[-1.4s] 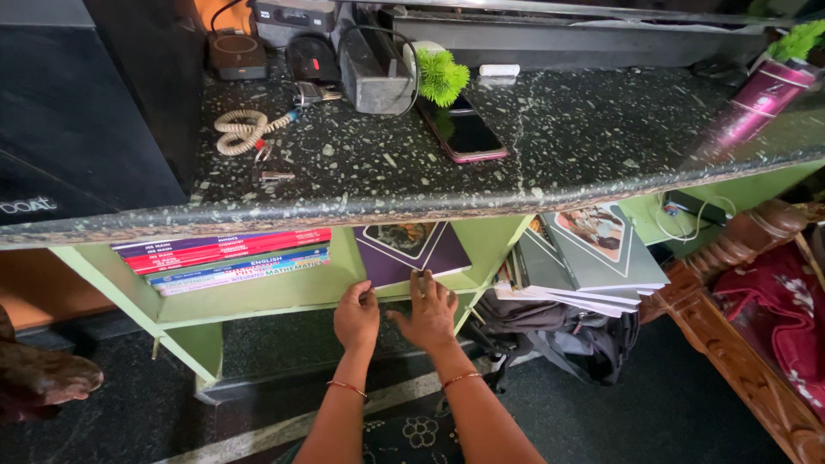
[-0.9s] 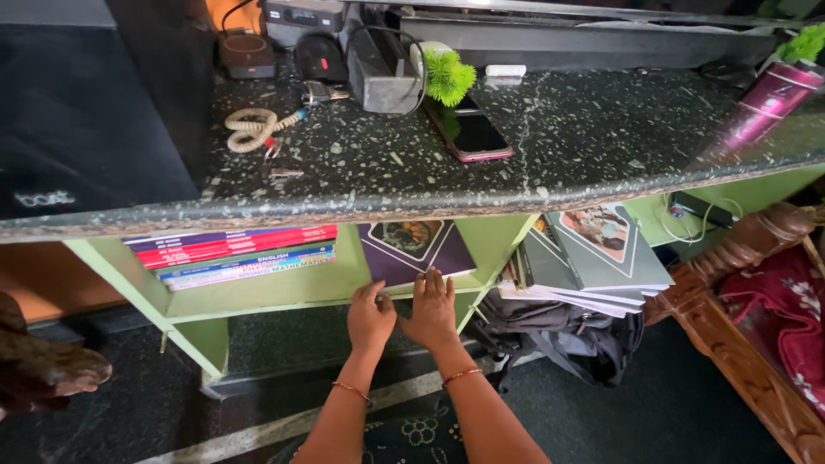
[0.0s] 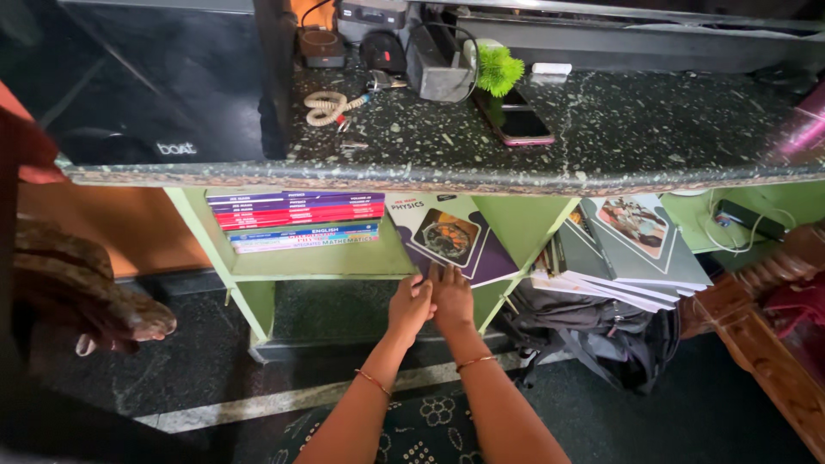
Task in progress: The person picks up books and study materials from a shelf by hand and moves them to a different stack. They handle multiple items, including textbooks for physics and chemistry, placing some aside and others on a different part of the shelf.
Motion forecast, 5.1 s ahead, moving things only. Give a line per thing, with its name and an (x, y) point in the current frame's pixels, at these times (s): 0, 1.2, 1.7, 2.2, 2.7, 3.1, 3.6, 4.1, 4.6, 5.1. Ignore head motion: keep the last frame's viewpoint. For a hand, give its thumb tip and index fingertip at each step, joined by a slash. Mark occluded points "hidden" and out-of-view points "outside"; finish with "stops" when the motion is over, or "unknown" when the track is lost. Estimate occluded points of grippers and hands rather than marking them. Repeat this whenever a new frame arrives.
purple physics book with dark round cover picture: (449, 238) (462, 237) (459, 238) (447, 240) (446, 241) (444, 266) (449, 273) (458, 283) (551, 346) (669, 282)
left hand: (429, 282)/(421, 276) (428, 282)/(421, 275) (429, 282)/(421, 275) (432, 284)/(425, 276) (433, 285)/(426, 278) (413, 267)/(426, 276) (425, 284)/(425, 272) (421, 300)/(423, 295) (381, 265)/(416, 267) (398, 267)/(437, 277)
right hand: (434, 290)/(438, 263) (460, 262)/(469, 254) (454, 265)/(463, 254) (437, 279)/(444, 261) (435, 290)/(435, 271) (418, 312)/(420, 288) (514, 286)/(509, 291) (481, 301)/(481, 287) (624, 384)/(610, 373) (696, 332)/(698, 314)

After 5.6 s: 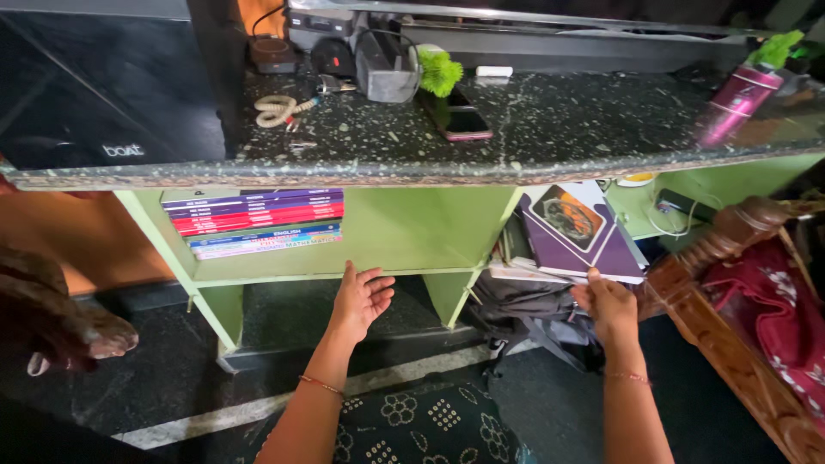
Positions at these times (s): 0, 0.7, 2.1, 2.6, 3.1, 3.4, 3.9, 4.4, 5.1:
purple physics book with dark round cover picture: (576, 229) (569, 266) stops
purple physics book with Mars rover cover: (251, 197) (229, 198) (290, 310) (418, 334) (628, 306) (593, 232) (564, 222) (549, 232) (549, 232)
left hand: (348, 264)/(381, 271) (320, 272)/(341, 266) (299, 281)/(340, 258) (380, 284)/(418, 276) (388, 284)/(418, 286) (386, 280)/(418, 284) (363, 273)/(398, 277) (332, 277)/(359, 272) (319, 271)/(346, 263)
right hand: (596, 270)/(586, 285) (323, 215)/(326, 197) (361, 419)/(369, 366) (481, 374)/(487, 343) (651, 367)/(678, 352) (608, 257)/(607, 243) (555, 246)/(567, 278) (334, 239)/(337, 224) (334, 222)/(321, 201)

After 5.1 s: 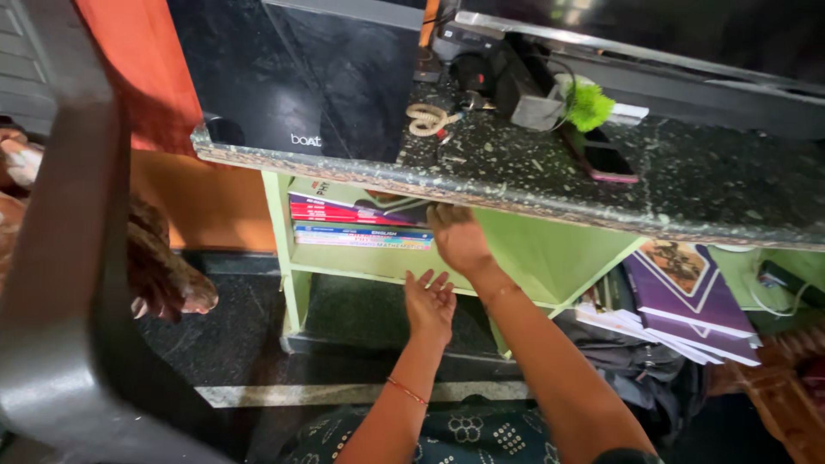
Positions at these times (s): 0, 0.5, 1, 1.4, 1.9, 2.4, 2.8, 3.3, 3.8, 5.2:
purple physics book with orange swirl cover: (367, 202) (422, 313) (511, 371) (684, 418) (711, 297) (684, 271) (698, 271) stops
purple physics book with multicolored ring cover: hidden (376, 195) (376, 195) (376, 195) (376, 195) (376, 195) (376, 195) (354, 200) (381, 206) (737, 414)
left hand: (408, 274)/(433, 271) (408, 288)/(438, 272) (504, 348)/(533, 353) (514, 330)/(532, 332) (512, 330)/(526, 339) (498, 316)/(508, 327) (441, 287)/(459, 290) (412, 278)/(430, 278) (404, 272)/(420, 270) (487, 309)/(509, 318)
right hand: (439, 230)/(431, 207) (455, 412)/(451, 381) (577, 431)/(566, 401) outside (734, 330)/(748, 314) (695, 290)/(723, 322) (480, 291)/(486, 286) (418, 222)/(423, 209) (434, 250)/(428, 227) outside

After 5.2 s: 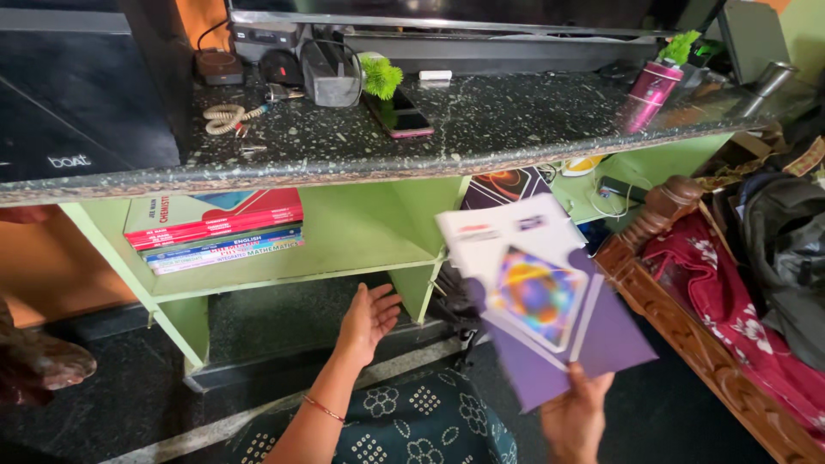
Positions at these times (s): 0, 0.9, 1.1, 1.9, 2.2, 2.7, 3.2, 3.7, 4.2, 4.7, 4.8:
purple physics book with multicolored ring cover: (541, 299) (516, 202) (483, 206) stops
red chemistry book with light blue cover picture: (215, 211) (215, 211) (215, 211) (201, 228) (210, 219) (262, 291) (383, 315) (556, 293) (535, 208) (512, 193) (512, 193)
left hand: (362, 287)/(390, 289) (354, 284)/(381, 291) (326, 279)/(352, 278) (268, 286)/(292, 274) (265, 284)/(288, 272) (279, 273)/(312, 256) (380, 301)/(408, 302) (371, 287)/(402, 291) (368, 283)/(400, 291) (316, 278)/(346, 275) (307, 281)/(334, 275)
right hand: (572, 365)/(597, 336) (526, 224)/(550, 242) (431, 245)/(443, 252) (287, 228)/(273, 206) (285, 245)/(272, 227) (328, 386)/(326, 348) (462, 358)/(481, 322) (611, 351)/(634, 323) (566, 238)/(569, 223) (397, 269)/(399, 270) (366, 275)/(370, 277)

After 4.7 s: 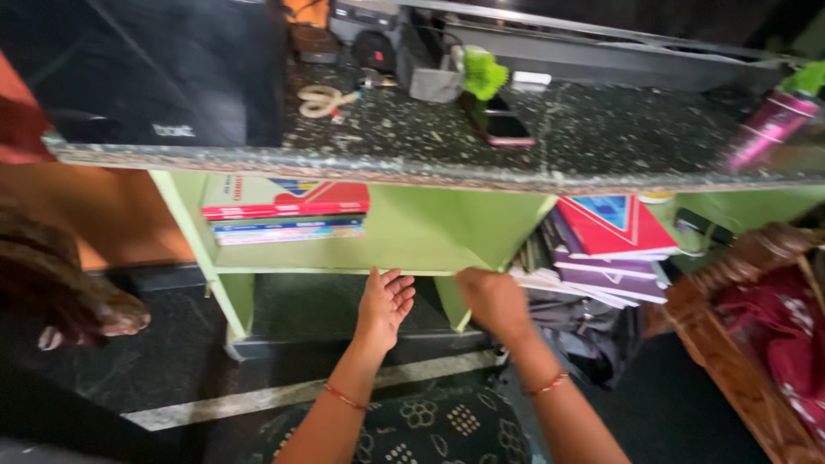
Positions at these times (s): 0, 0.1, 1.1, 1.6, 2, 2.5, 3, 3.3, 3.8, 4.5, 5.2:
red chemistry book with test tubes cover: (286, 195) (286, 195) (295, 207) (344, 296) (425, 335) (673, 357) (625, 241) (613, 238) stops
red chemistry book with teal flask cover: hidden hidden hidden (286, 193) (286, 193) (286, 193) (286, 193) (286, 193) (286, 193) (296, 209) (359, 292)
left hand: (372, 270)/(400, 271) (362, 271)/(388, 269) (309, 269)/(328, 261) (340, 272)/(379, 254) (409, 310)/(446, 305) (435, 302)/(454, 303) (430, 297)/(448, 301) (403, 283)/(426, 287) (336, 275)/(355, 271) (328, 268)/(348, 260) (370, 282)/(402, 273)
right hand: (463, 279)/(463, 280) (429, 280)/(432, 281) (357, 249)/(348, 237) (389, 407)/(391, 367) (494, 379)/(493, 349) (689, 418)/(719, 394) (645, 268)/(627, 276) (601, 269)/(616, 296) (363, 238)/(365, 236) (357, 253)/(347, 236) (450, 342)/(464, 308)

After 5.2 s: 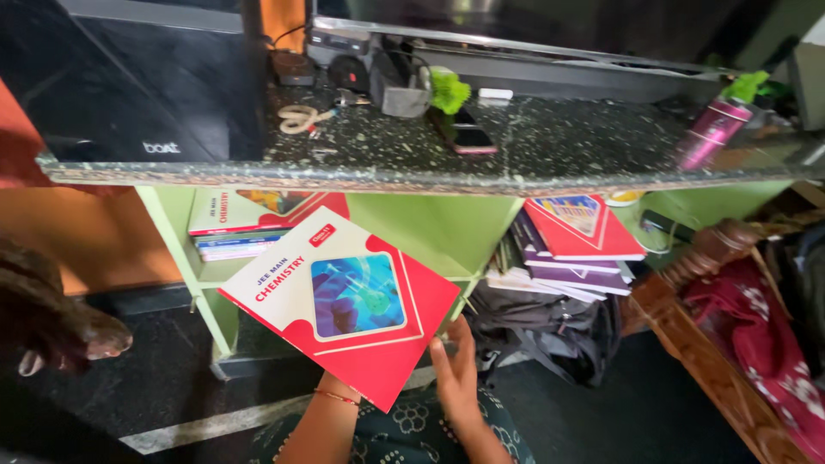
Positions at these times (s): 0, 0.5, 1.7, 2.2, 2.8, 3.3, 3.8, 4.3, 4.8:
red chemistry book with teal flask cover: (346, 299) (438, 327) (580, 230) (563, 224) stops
red chemistry book with orange cover picture: (268, 209) (268, 209) (268, 209) (268, 209) (264, 223) (314, 276) (389, 321) (598, 336) (607, 250)
left hand: (357, 292)/(387, 282) (369, 280)/(400, 269) (366, 277)/(401, 276) (320, 286)/(337, 280) (303, 285)/(320, 277) (302, 263)/(329, 250) (375, 299)/(411, 297) (412, 299)/(441, 300) (407, 298)/(437, 302)
right hand: (434, 343)/(446, 311) (511, 354)/(520, 333) (631, 262)/(613, 281) (362, 265)/(361, 260) (340, 238)/(331, 221) (372, 337)/(355, 316) (457, 354)/(438, 343) (626, 398)/(634, 376) (643, 265)/(637, 261)

